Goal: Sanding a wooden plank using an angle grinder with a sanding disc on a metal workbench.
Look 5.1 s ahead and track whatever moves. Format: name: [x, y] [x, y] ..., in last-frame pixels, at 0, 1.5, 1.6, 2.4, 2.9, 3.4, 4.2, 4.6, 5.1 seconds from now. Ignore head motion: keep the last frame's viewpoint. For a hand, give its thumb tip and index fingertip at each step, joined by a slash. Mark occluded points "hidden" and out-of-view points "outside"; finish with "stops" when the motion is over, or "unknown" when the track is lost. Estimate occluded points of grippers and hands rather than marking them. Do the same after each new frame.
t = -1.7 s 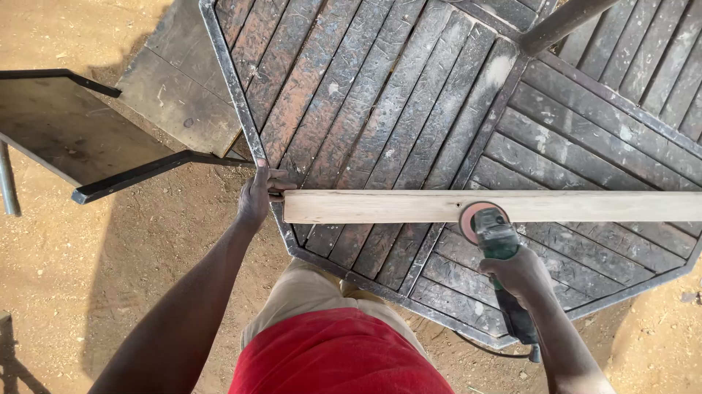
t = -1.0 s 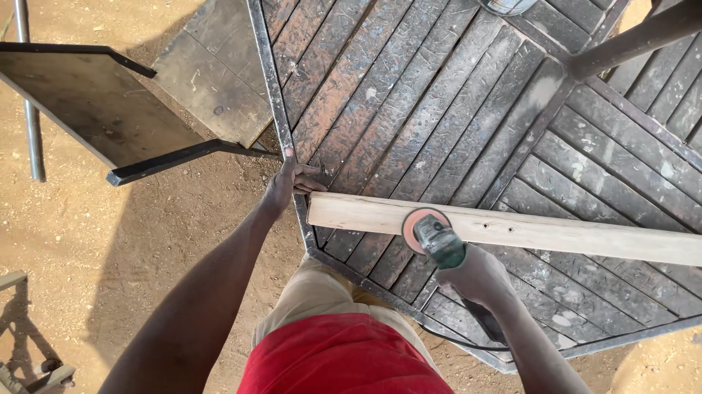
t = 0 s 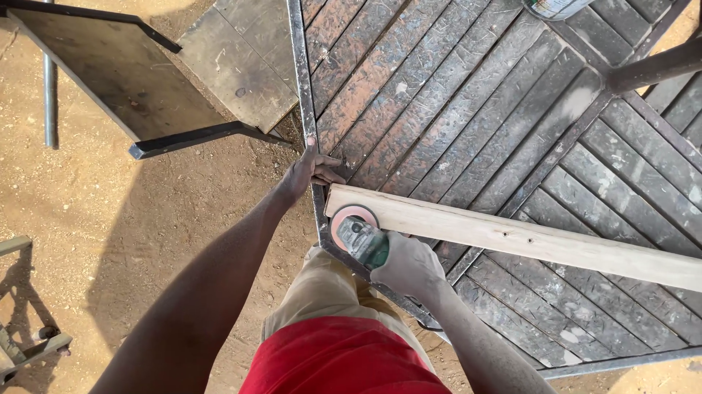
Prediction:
long pale wooden plank: [565, 247] [580, 246] [586, 246] [600, 253] [610, 256] [600, 254] stops
green angle grinder with sanding disc: [381, 254] [548, 304] [547, 307] [523, 307] [550, 304] [466, 292] [540, 304] [488, 304] [584, 317]
left hand: [311, 141]/[342, 164] [315, 146]/[344, 160] [318, 147]/[345, 161] [340, 195]/[347, 186] [340, 193]/[350, 184] [336, 192]/[347, 182] [349, 222]/[364, 183] stops
right hand: [370, 275]/[384, 250] [523, 294]/[532, 294] [522, 291]/[529, 295] [502, 296]/[508, 297] [530, 289]/[534, 290] [447, 298]/[452, 294] [521, 299]/[527, 293] [466, 305]/[473, 301] [568, 303]/[565, 304]

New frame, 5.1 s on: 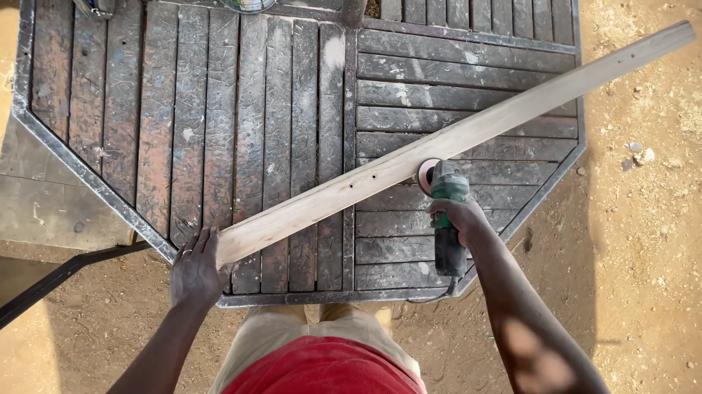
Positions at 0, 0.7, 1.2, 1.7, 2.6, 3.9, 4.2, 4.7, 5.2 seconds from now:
long pale wooden plank: [431, 149] [430, 148] [424, 154] [428, 146] [425, 154] [404, 161] [400, 162] [397, 165] [393, 166]
green angle grinder with sanding disc: [449, 208] [445, 204] [295, 269] [435, 194] [436, 214] [297, 288] [345, 265] [286, 296] [227, 313]
left hand: [227, 270]/[215, 231] [218, 270]/[175, 247] [142, 257]/[173, 249] [147, 256]/[180, 256] [146, 266]/[176, 261] [134, 242]/[181, 245] [131, 242]/[181, 246] [117, 240]/[182, 245] [121, 240]/[184, 246]
right hand: [428, 207]/[434, 208] [425, 209]/[436, 200] [279, 291]/[289, 275] [409, 193]/[424, 195] [417, 218]/[426, 214] [277, 301]/[287, 291] [327, 275]/[336, 267] [260, 313]/[278, 300] [210, 348]/[234, 308]

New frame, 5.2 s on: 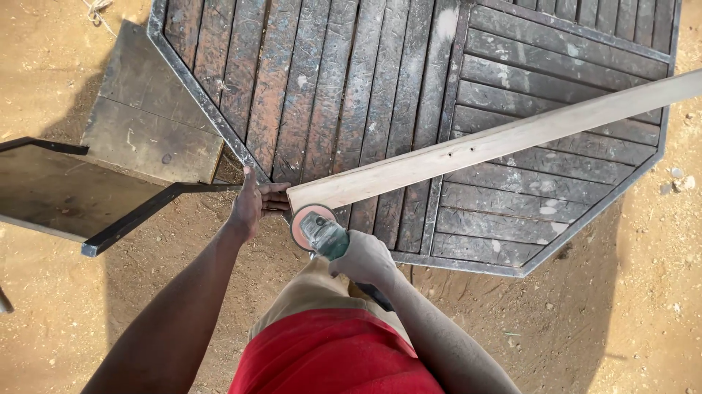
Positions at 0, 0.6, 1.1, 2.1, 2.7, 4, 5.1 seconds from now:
long pale wooden plank: [518, 136] [524, 133] [524, 130] [544, 119] [531, 126] [543, 124] [530, 128]
green angle grinder with sanding disc: [340, 250] [389, 221] [471, 188] [528, 161] [373, 180] [472, 149] [459, 155]
left hand: [245, 168]/[290, 186] [245, 171]/[291, 186] [246, 174]/[290, 186] [252, 178]/[290, 187] [239, 179]/[284, 190] [245, 201]/[285, 200] [250, 202]/[290, 200]
right hand: [329, 277]/[341, 247] [377, 249]/[385, 234] [455, 195]/[461, 192] [502, 165]/[522, 161] [360, 200]/[369, 193] [454, 163]/[459, 157] [437, 172]/[449, 152]

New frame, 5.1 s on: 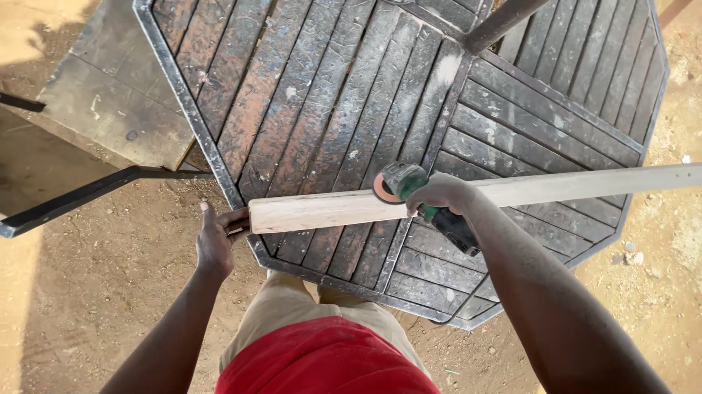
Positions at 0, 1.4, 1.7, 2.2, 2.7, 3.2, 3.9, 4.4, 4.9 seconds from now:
long pale wooden plank: [499, 193] [483, 192] [484, 195] [508, 193] [496, 194] [503, 192] [478, 196] [482, 198] [484, 200]
green angle grinder with sanding disc: [428, 201] [374, 198] [344, 184] [447, 202] [326, 206] [561, 204] [541, 214] [467, 234] [593, 216]
left hand: [202, 206]/[248, 210] [247, 225]/[244, 219] [248, 226]/[247, 222] [246, 226]/[246, 217] [254, 235]/[237, 209] [301, 235]/[299, 194] [299, 251]/[293, 219] [289, 253]/[300, 212] [297, 258]/[297, 217]
right hand: [403, 215]/[419, 195] [349, 225]/[362, 208] [324, 203]/[338, 186] [423, 214]/[443, 200] [313, 224]/[325, 210] [541, 208]/[556, 206] [526, 229]/[531, 226] [463, 251]/[469, 230] [574, 219]/[583, 220]

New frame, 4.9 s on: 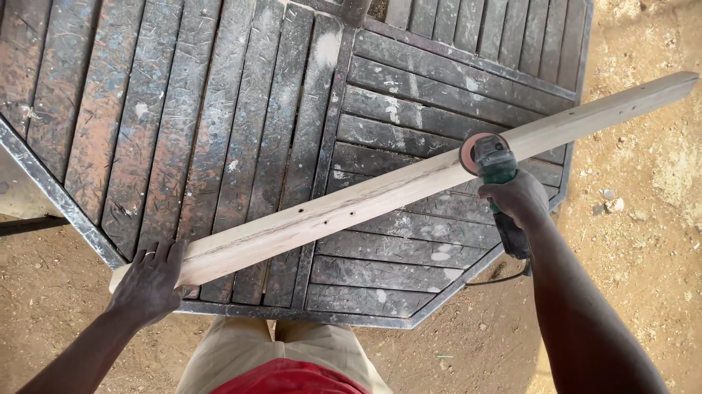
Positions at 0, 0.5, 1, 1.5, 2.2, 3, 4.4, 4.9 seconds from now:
long pale wooden plank: [400, 187] [405, 187] [398, 185] [397, 189] [379, 195] [396, 190] [402, 173] [403, 172]
green angle grinder with sanding disc: [501, 188] [345, 259] [502, 195] [356, 271] [426, 230] [506, 194] [308, 299] [367, 250]
left hand: [193, 292]/[182, 248] [188, 291]/[180, 247] [190, 292]/[182, 247] [186, 292]/[181, 249] [183, 293]/[177, 245] [185, 292]/[175, 248] [183, 278]/[176, 236] [177, 284]/[174, 243]
right hand: [481, 196]/[495, 194] [342, 278]/[350, 248] [481, 200]/[498, 194] [342, 293]/[353, 265] [406, 237]/[411, 231] [489, 193]/[495, 189] [289, 318]/[304, 298] [345, 257]/[351, 252]

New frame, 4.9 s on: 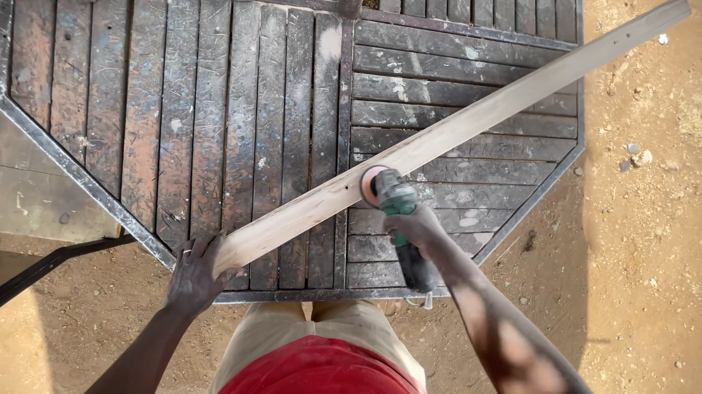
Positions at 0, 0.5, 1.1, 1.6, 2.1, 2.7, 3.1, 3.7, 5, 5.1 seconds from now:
long pale wooden plank: [422, 148] [427, 146] [420, 151] [447, 139] [389, 194] [325, 236] [320, 238] [295, 256] stops
green angle grinder with sanding disc: [401, 219] [426, 209] [343, 265] [466, 267] [454, 290] [450, 226] [326, 289] [354, 275] [412, 261] [359, 301]
left hand: [233, 276]/[225, 240] [234, 273]/[225, 235] [180, 122]/[198, 122] [369, 210]/[353, 165] [308, 266]/[295, 224] [241, 315]/[226, 270] [243, 315]/[224, 272] [206, 338]/[191, 308] stops
right hand: [382, 228]/[387, 223] [407, 209]/[414, 208] [325, 286]/[336, 265] [445, 268]/[454, 266] [436, 290]/[440, 285] [429, 220]/[437, 219] [312, 308]/[331, 284] [338, 291]/[343, 281] [395, 263]/[399, 259] [346, 314]/[355, 295]

